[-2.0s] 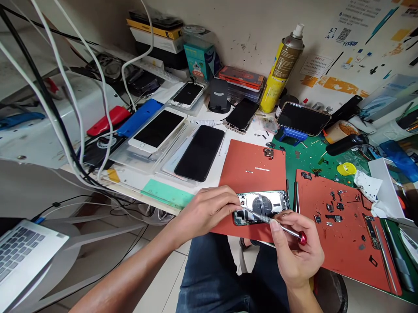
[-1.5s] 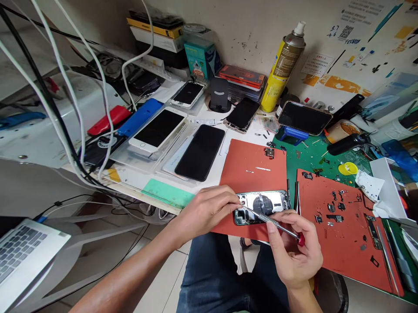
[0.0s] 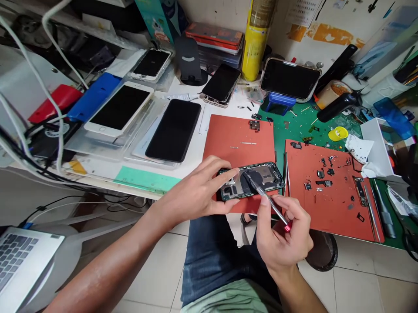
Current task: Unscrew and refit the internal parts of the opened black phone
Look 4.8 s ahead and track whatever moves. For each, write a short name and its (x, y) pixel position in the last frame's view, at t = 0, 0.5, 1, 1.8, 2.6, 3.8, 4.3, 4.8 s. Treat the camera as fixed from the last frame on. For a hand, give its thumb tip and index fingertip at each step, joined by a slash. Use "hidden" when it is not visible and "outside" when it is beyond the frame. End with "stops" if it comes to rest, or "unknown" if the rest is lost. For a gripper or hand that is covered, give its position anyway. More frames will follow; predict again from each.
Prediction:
opened black phone chassis: (251, 181) (251, 181) (252, 181) (251, 180) (250, 180) (250, 183) (243, 183) (241, 180)
silver screwdriver with red cap: (269, 202) (264, 198) (261, 195) (255, 194) (253, 195) (263, 160) (251, 138) (261, 192)
left hand: (235, 194)/(243, 174) (237, 195)/(244, 176) (237, 195)/(243, 177) (239, 197)/(243, 179) (240, 199)/(241, 178) (238, 201)/(240, 176) (239, 204)/(236, 176) (223, 183)/(230, 177)
right hand: (262, 201)/(276, 196) (258, 196)/(269, 193) (255, 196)/(265, 190) (252, 196)/(253, 193) (253, 196)/(255, 189) (263, 160)/(270, 152) (244, 135)/(249, 131) (265, 191)/(272, 186)

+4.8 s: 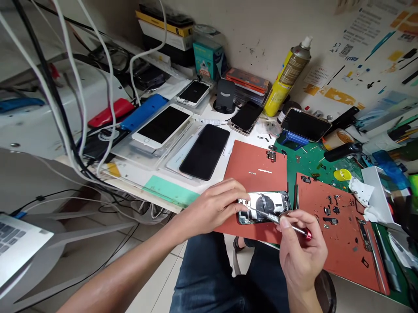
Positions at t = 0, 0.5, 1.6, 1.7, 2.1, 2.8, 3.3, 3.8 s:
silver screwdriver with red cap: (278, 220) (278, 223) (277, 223) (279, 223) (282, 231) (273, 224) (272, 224) (266, 221)
left hand: (247, 206)/(253, 202) (248, 208)/(249, 214) (251, 223)/(247, 208) (254, 232)/(249, 203) (248, 227)/(251, 202) (251, 226)/(251, 201) stops
right hand: (283, 220)/(288, 216) (281, 223)/(287, 218) (278, 224)/(285, 218) (281, 225)/(287, 219) (276, 230)/(289, 228) (268, 221)/(277, 221) (266, 222)/(275, 220) (260, 222)/(267, 219)

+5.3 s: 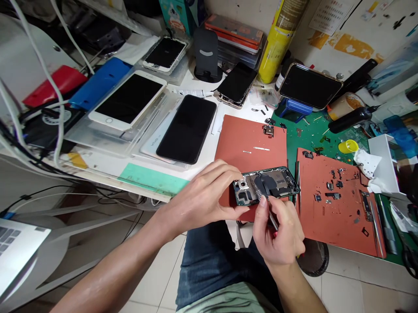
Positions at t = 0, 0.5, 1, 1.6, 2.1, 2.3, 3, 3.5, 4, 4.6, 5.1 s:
silver screwdriver with red cap: (270, 211) (270, 210) (283, 207) (279, 202) (275, 201) (273, 199) (274, 201) (274, 203) (312, 224) (323, 217) (302, 198)
left hand: (246, 207)/(245, 185) (245, 205)/(244, 186) (247, 204)/(252, 182) (248, 200)/(261, 177) (248, 199)/(264, 181) (247, 198)/(263, 180) (247, 198)/(262, 184) (244, 198)/(259, 189) (246, 203)/(258, 182) (250, 203)/(268, 175) (238, 202)/(260, 154)
right hand: (262, 200)/(269, 197) (260, 199)/(264, 196) (279, 204)/(290, 202) (274, 199)/(282, 197) (269, 200)/(275, 199) (269, 204)/(272, 200) (267, 201)/(271, 202) (269, 199)/(271, 196) (302, 216)/(321, 219) (316, 217)/(308, 218) (297, 195)/(289, 184)

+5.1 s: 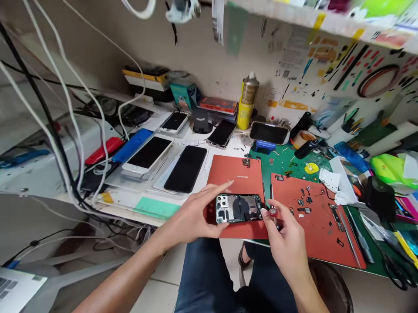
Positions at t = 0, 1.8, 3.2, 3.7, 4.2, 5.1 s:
opened black phone chassis: (240, 208) (229, 248) (228, 251) (231, 246) (228, 223) (227, 230)
silver screwdriver with red cap: (273, 213) (257, 274) (258, 271) (274, 252) (291, 242) (267, 244)
left hand: (222, 221)/(234, 181) (215, 205)/(243, 220) (208, 206)/(241, 216) (204, 253)/(218, 201) (216, 240)/(205, 203) (228, 246)/(224, 220)
right hand: (265, 210)/(266, 203) (240, 269)/(229, 273) (242, 269)/(231, 273) (258, 246)/(247, 253) (289, 223)/(279, 232) (262, 242)/(277, 243)

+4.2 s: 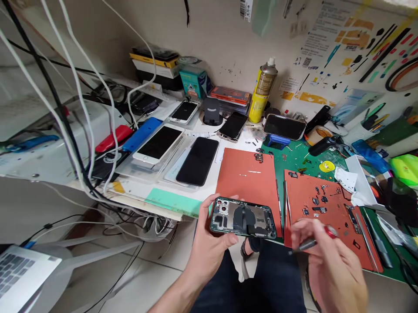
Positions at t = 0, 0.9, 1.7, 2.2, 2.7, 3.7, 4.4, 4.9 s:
opened black phone chassis: (243, 218) (241, 226) (242, 228) (242, 230) (239, 232) (241, 231) stops
silver screwdriver with red cap: (312, 243) (285, 243) (277, 232) (273, 227) (257, 216) (261, 224) (257, 223) (271, 216)
left hand: (233, 236)/(218, 197) (243, 242)/(238, 215) (240, 245)/(238, 218) (242, 249)/(240, 217) (242, 247)/(238, 218) (241, 244)/(239, 223) (242, 244)/(240, 223) (240, 244)/(243, 225)
right hand: (312, 223)/(297, 231) (279, 240)/(296, 242) unknown

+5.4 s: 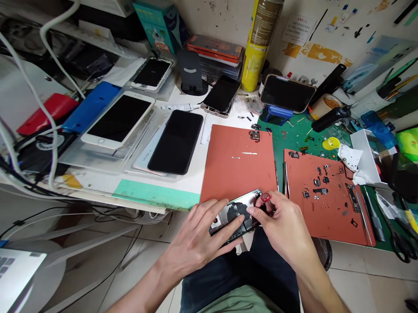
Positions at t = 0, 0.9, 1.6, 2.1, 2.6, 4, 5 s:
left hand: (235, 232)/(241, 218) (237, 236)/(232, 212) (235, 235)/(232, 217) (237, 236)/(231, 211) (235, 235)/(230, 212) (237, 233)/(233, 207) (237, 235)/(231, 209)

